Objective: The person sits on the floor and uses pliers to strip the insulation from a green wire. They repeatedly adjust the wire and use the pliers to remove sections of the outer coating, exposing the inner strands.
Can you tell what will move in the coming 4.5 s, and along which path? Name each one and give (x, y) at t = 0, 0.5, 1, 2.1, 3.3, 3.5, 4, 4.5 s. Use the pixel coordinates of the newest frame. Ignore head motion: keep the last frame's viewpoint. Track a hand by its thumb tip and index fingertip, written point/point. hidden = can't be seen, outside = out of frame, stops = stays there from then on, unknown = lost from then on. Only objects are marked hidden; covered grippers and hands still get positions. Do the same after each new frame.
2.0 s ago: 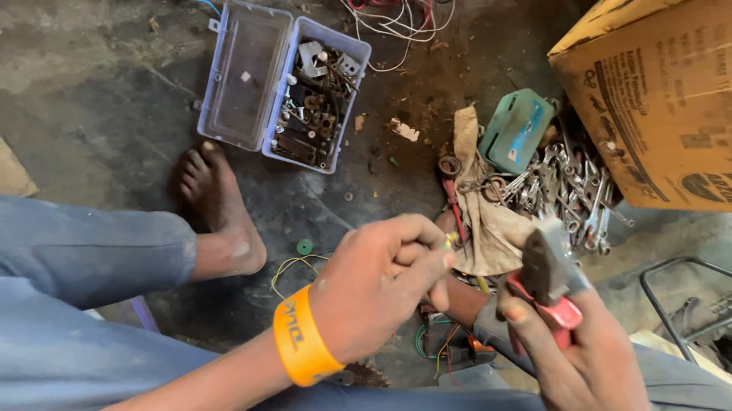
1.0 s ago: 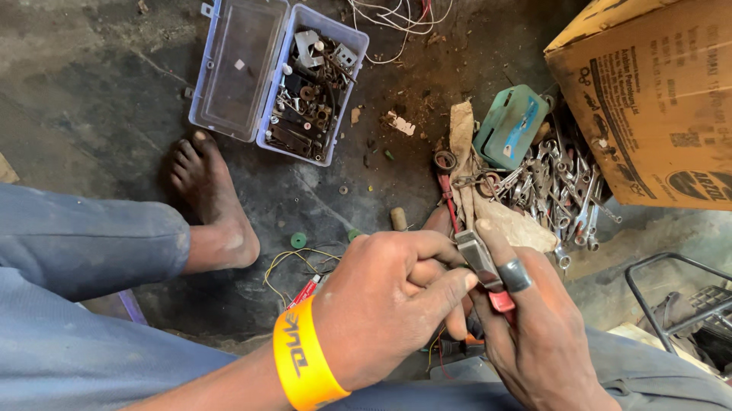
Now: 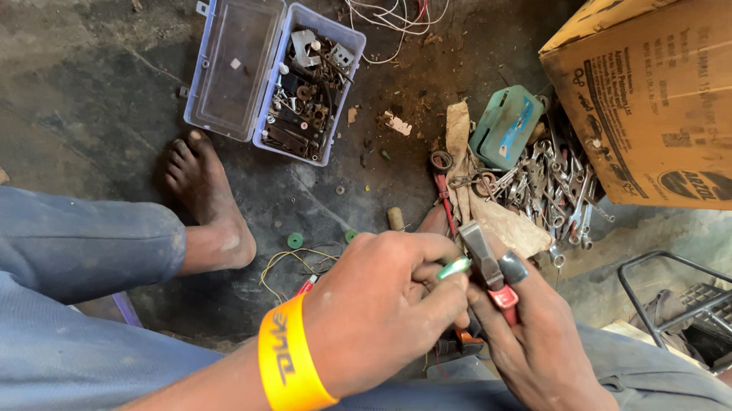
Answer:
red-handled pliers: (495, 282) (480, 282) (494, 298) (522, 286) (505, 288) (504, 286) (491, 298) (491, 295)
short green wire piece: (453, 268) (450, 274) (474, 277) (438, 263) (440, 254) (427, 259) (423, 268) (414, 260)
left hand: (460, 284)/(467, 294) (457, 290)/(452, 301) (472, 294)/(473, 313) (446, 284)/(457, 274) (452, 272)/(459, 253) (454, 275)/(461, 267) (457, 286)/(453, 283) (452, 280)/(444, 283)
right hand: (472, 293)/(475, 242) (469, 297)/(477, 228) (467, 319)/(465, 290) (519, 302)/(486, 277) (489, 303)/(479, 271) (485, 304)/(486, 241) (474, 313)/(478, 243) (474, 313)/(474, 241)

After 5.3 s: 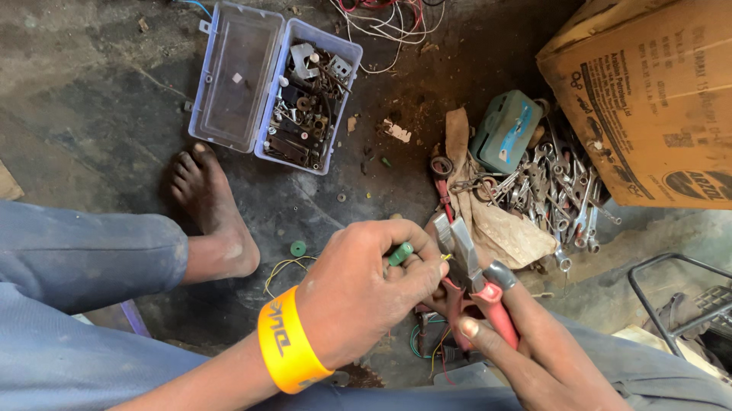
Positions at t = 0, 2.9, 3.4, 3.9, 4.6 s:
red-handled pliers: (472, 285) hidden hidden hidden (444, 252)
short green wire piece: (400, 255) hidden hidden hidden (393, 215)

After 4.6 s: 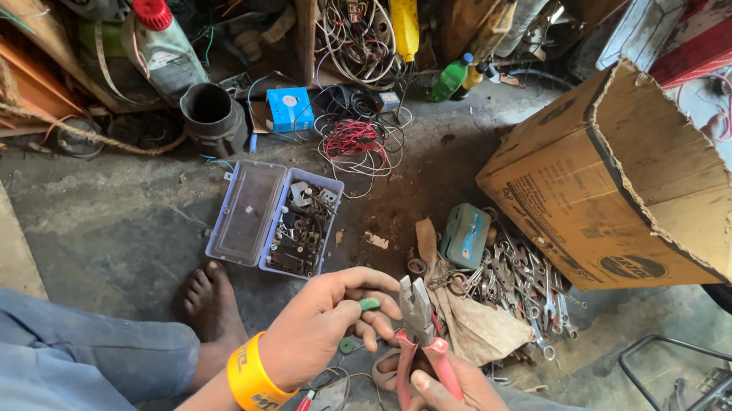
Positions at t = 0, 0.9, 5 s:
short green wire piece: (368, 304) (394, 309) hidden
left hand: (362, 307)/(396, 290) (386, 308)/(379, 307) unknown

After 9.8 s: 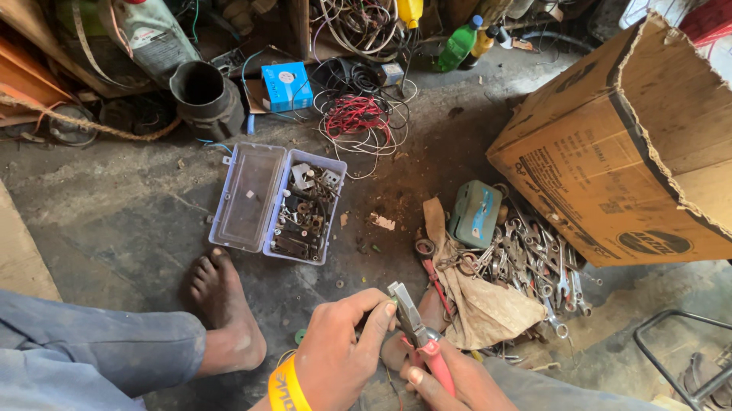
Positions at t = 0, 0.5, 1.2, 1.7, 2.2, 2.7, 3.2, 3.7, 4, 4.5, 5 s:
red-handled pliers: (419, 336) (421, 341) (415, 343) (437, 320) (440, 341) (455, 332) (484, 319) (465, 329) (455, 341) (458, 354) (456, 355)
short green wire piece: (392, 301) (393, 306) (394, 310) (395, 314) (388, 356) (414, 310) (425, 334) (395, 328) (407, 337) (417, 335) (409, 320)
left hand: (389, 307)/(390, 319) (388, 312)/(386, 329) (387, 312)/(386, 325) (385, 306)/(373, 339) (377, 340)/(366, 367) (395, 307)/(416, 341) (410, 340)/(410, 358) (392, 342)/(377, 344) (402, 350)/(392, 357) (402, 331)/(404, 364) (395, 317)/(398, 356)
right hand: (415, 374)/(403, 339) (412, 375)/(404, 362) (400, 372)/(397, 357) (431, 357)/(413, 323) (432, 379)/(429, 353) (448, 370)/(434, 329) (476, 359)/(461, 328) (462, 367)/(447, 329) (452, 380)/(435, 343) (451, 387)/(434, 350) (449, 387)/(442, 345)

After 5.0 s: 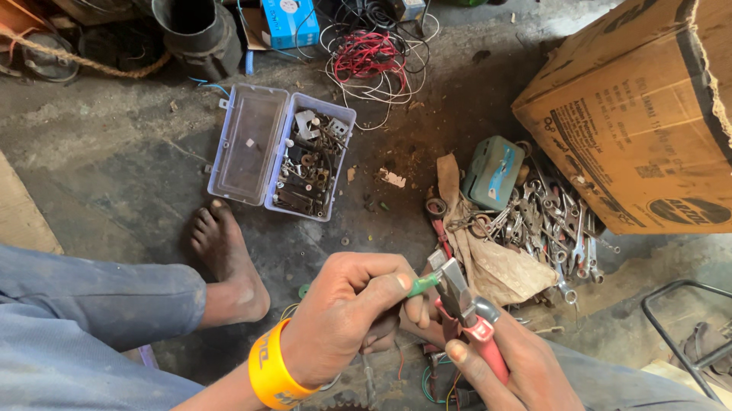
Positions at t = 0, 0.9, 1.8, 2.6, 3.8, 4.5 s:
red-handled pliers: (465, 317) (452, 310) (428, 299) (430, 299) (439, 306) (458, 308)
short green wire piece: (423, 283) hidden (408, 253) (410, 270) (413, 279) (427, 274)
left hand: (407, 280)/(409, 320) (421, 284)/(408, 285) (400, 260)/(404, 249) (406, 281)/(407, 267) (410, 290)/(410, 278) (413, 289)/(424, 284)
right hand: (457, 349)/(451, 307) (448, 343)/(444, 288) (431, 350)/(412, 309) (433, 345)/(429, 279) (420, 334)/(420, 331) (443, 334)/(435, 320)

